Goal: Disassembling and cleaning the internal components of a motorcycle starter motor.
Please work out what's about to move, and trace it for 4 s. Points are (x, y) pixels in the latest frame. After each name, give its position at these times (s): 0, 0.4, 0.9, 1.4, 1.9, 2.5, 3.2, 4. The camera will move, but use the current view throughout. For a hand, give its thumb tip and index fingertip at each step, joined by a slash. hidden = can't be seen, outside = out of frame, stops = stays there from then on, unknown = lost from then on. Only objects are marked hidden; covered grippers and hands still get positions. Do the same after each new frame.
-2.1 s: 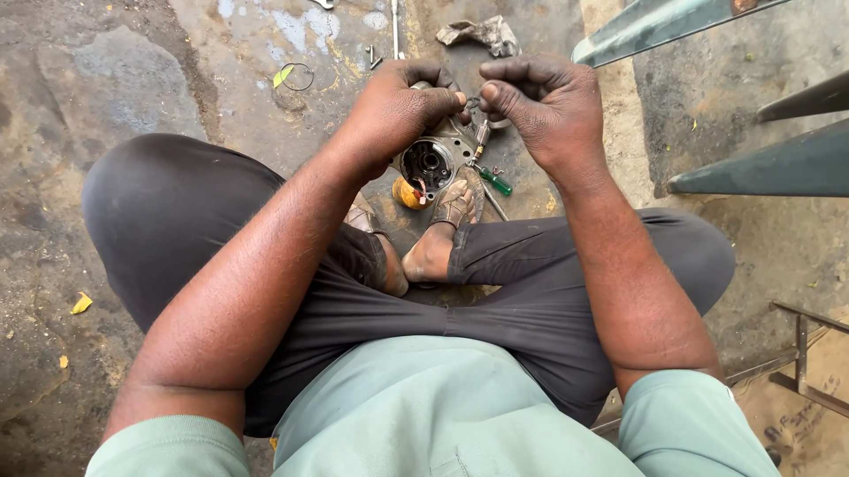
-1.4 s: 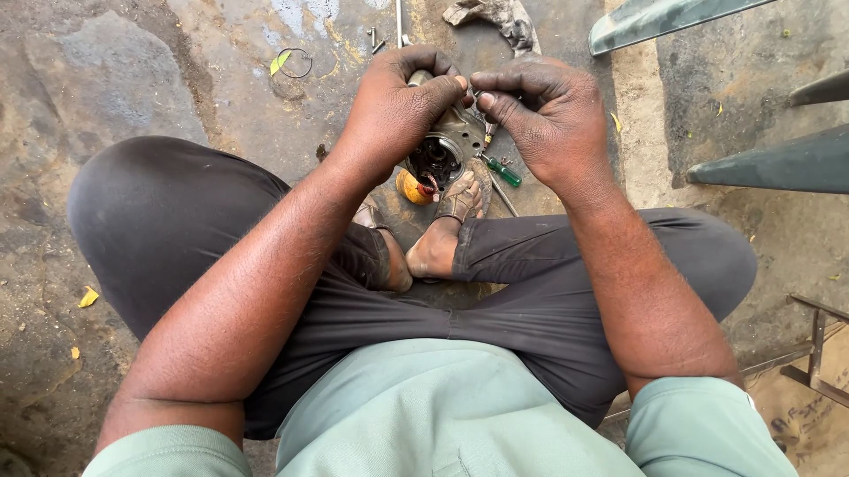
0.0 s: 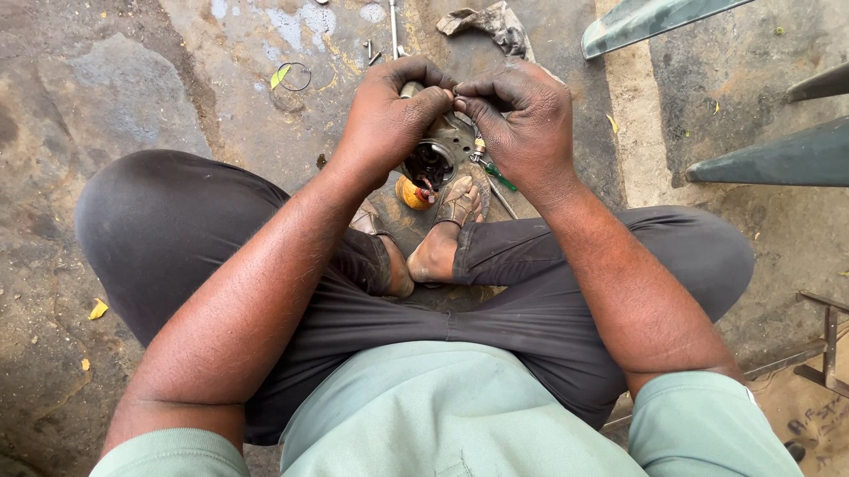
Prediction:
metal starter motor housing: (435, 146) (436, 147) (436, 148) (427, 119) (419, 99) (417, 91) (421, 92) (421, 85)
left hand: (448, 93)/(448, 97) (449, 99)/(452, 87) (461, 95)/(460, 87) (414, 49)/(416, 66) (385, 40)/(392, 54) (369, 49)/(378, 65) (375, 54)/(378, 69) (380, 50)/(379, 62)
right hand: (458, 103)/(463, 91) (465, 99)/(470, 86) (467, 91)/(474, 83) (469, 101)/(469, 79) (418, 134)/(423, 124) (416, 129)/(421, 117) (419, 135)/(425, 121) (419, 128)/(429, 121)

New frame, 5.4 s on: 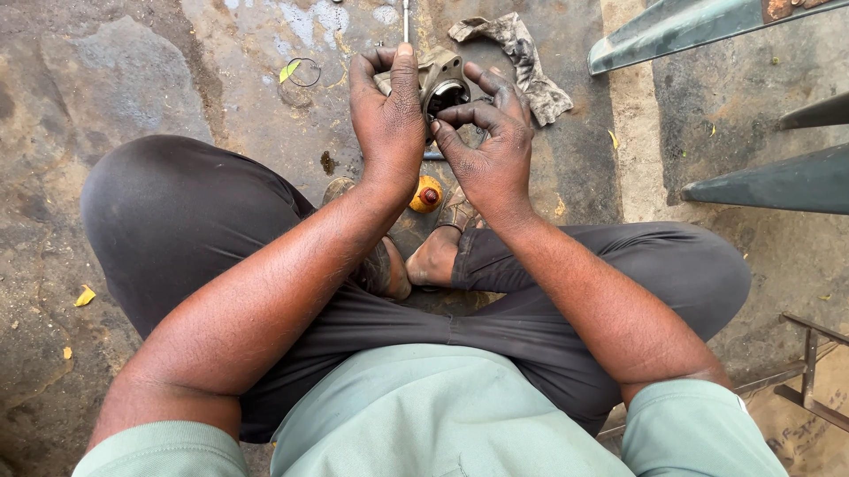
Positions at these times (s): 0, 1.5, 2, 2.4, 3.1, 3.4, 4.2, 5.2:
metal starter motor housing: (442, 90) (444, 93) (437, 97) (438, 92) (433, 95) (436, 99) (443, 124) (448, 108)
left hand: (404, 52)/(401, 64) (415, 55)/(405, 67) (404, 49)/(399, 69) (406, 46)/(397, 67) (395, 44)/(394, 63) (398, 46)/(400, 62) (426, 75)/(420, 85) (416, 53)/(423, 64)
right hand: (437, 131)/(442, 121) (439, 134)/(450, 127) (438, 125)/(447, 121) (435, 121)/(447, 115) (444, 128)/(451, 106) (454, 133)/(450, 114) (452, 148)/(463, 125) (552, 66)/(556, 64)

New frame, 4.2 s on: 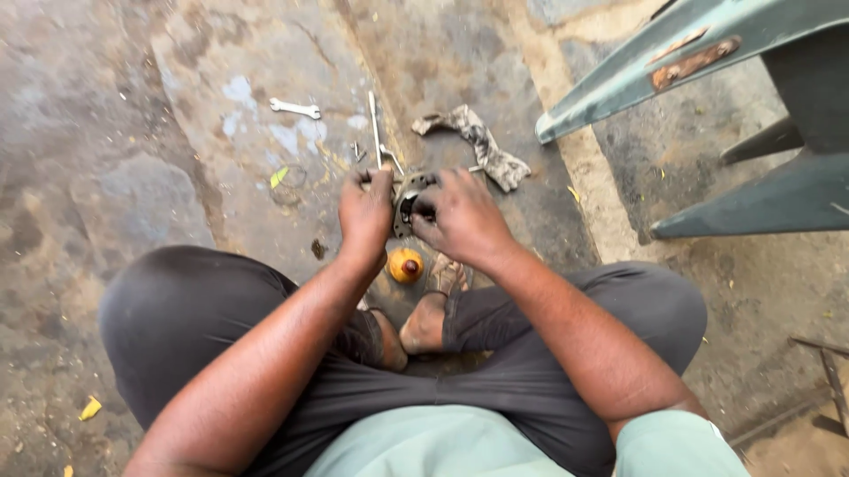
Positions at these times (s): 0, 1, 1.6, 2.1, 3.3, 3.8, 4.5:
metal starter motor housing: (409, 204) (408, 192) (413, 193) (411, 194) (393, 163) (426, 174) (406, 192)
left hand: (386, 168)/(384, 176) (374, 155)/(382, 161) (378, 158)/(385, 162) (377, 159)/(383, 163) (405, 159)/(373, 151) (434, 173)/(409, 148) (378, 152)/(375, 158)
right hand: (415, 223)/(422, 204) (477, 152)/(479, 150) (468, 166)/(462, 152) (457, 175)/(454, 166) (438, 182)/(433, 177) (458, 174)/(438, 180) (462, 167)/(456, 159)

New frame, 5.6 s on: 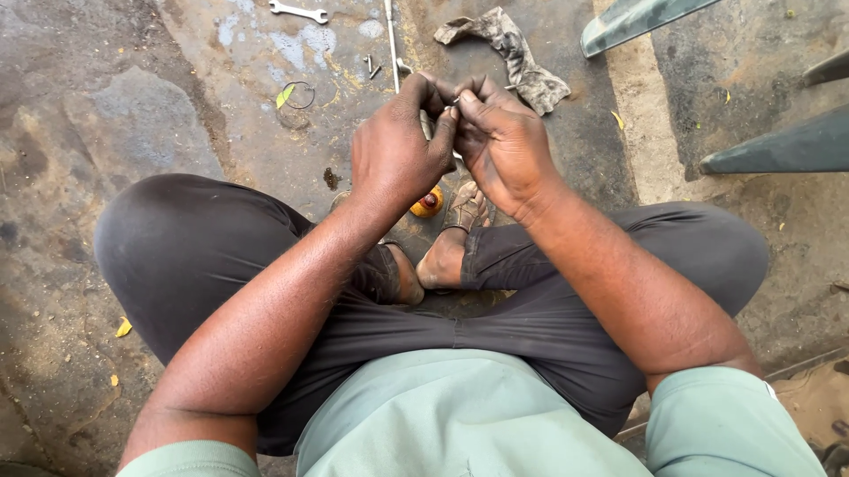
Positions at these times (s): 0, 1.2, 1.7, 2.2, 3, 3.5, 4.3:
metal starter motor housing: (430, 122) (438, 133) (437, 144) (435, 138) (421, 169) (407, 120) (401, 118)
left hand: (455, 115)/(435, 106) (447, 103)/(436, 101) (444, 102)/(438, 104) (444, 96)/(436, 101) (440, 118)/(434, 111) (405, 89)/(405, 97) (383, 67)/(380, 72)
right hand: (468, 94)/(456, 93) (461, 96)/(460, 89) (461, 103)/(459, 95) (454, 106)/(454, 94) (454, 122)/(453, 109) (465, 94)/(482, 98) (507, 201)/(509, 192)

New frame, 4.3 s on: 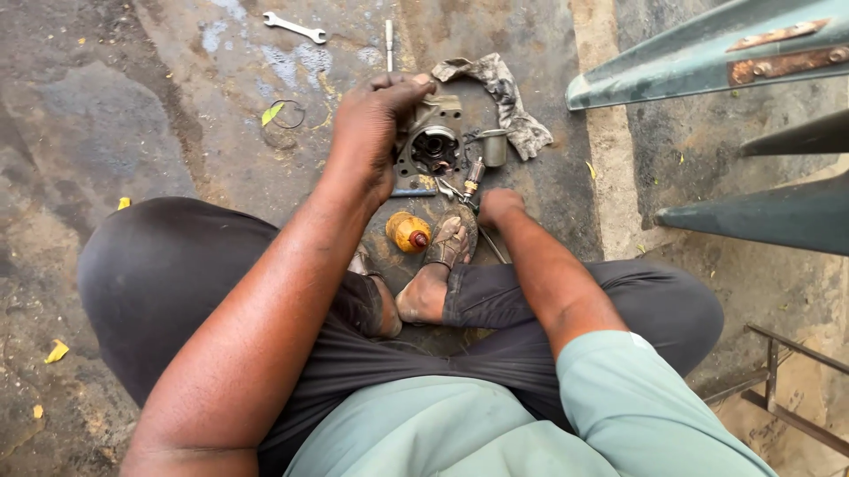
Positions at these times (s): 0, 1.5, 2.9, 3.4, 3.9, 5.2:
metal starter motor housing: (430, 138) (428, 145) (439, 153) (443, 156) (437, 154) (439, 146)
green-handled screwdriver: hidden (529, 103) hidden hidden hidden (640, 111)
cylindrical metal motor casing: (494, 147) (494, 147) (495, 179) (483, 178) stops
left hand: (421, 84)/(416, 88) (428, 91)/(425, 93) (442, 97)/(435, 90) (445, 99)/(434, 88) (433, 102)/(421, 83) (431, 86)/(439, 88)
right hand: (490, 216)/(491, 207) (515, 106)/(546, 87) (508, 193)/(515, 186) (506, 195)/(509, 192) (488, 205)/(485, 212) (699, 108)/(717, 78)

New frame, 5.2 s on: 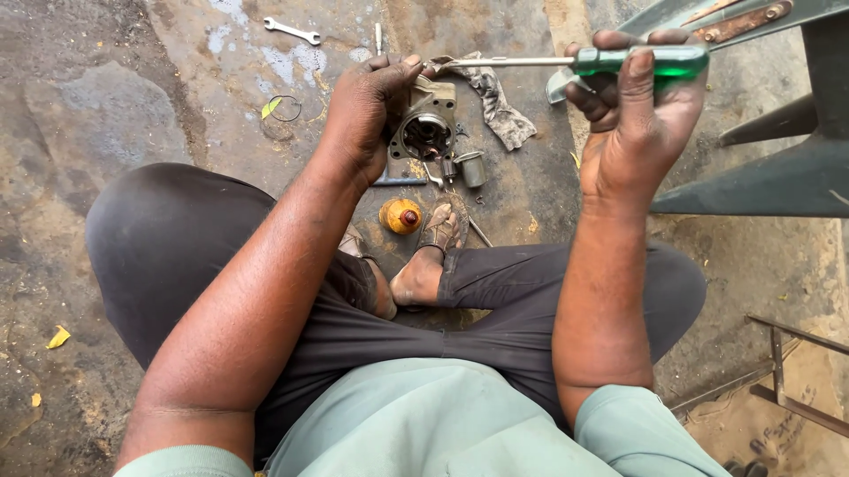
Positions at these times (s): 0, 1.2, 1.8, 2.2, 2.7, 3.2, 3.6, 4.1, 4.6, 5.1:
metal starter motor housing: (423, 125) (428, 133) (430, 131) (403, 103) (388, 84) (393, 86) (394, 87) (396, 88) (398, 90) (401, 96)
green-handled screwdriver: (594, 61) (566, 68) (563, 65) (580, 60) (540, 73) (531, 73) (527, 74) (518, 80) (517, 81) (509, 85)
small screw: (432, 62) (433, 71) (428, 66) (439, 60) (414, 79) (411, 76) (408, 79) (407, 82) hidden hidden
left hand: (413, 67)/(421, 71) (420, 72)/(434, 80) (414, 62)/(418, 73) (366, 47)/(376, 63) (340, 40)/(347, 46) (348, 39)/(353, 56) (350, 41)/(354, 58) (356, 45)/(352, 54) (359, 48)/(352, 56) (363, 48)/(362, 62)
right hand: (644, 57)/(657, 35) (613, 65)/(627, 37) (616, 62)/(625, 39) (634, 58)/(647, 34) (584, 68)/(602, 46) (568, 71)/(591, 48) (566, 72)/(586, 49) (543, 86)/(571, 67) (543, 86)/(574, 67) (528, 91)/(559, 69)

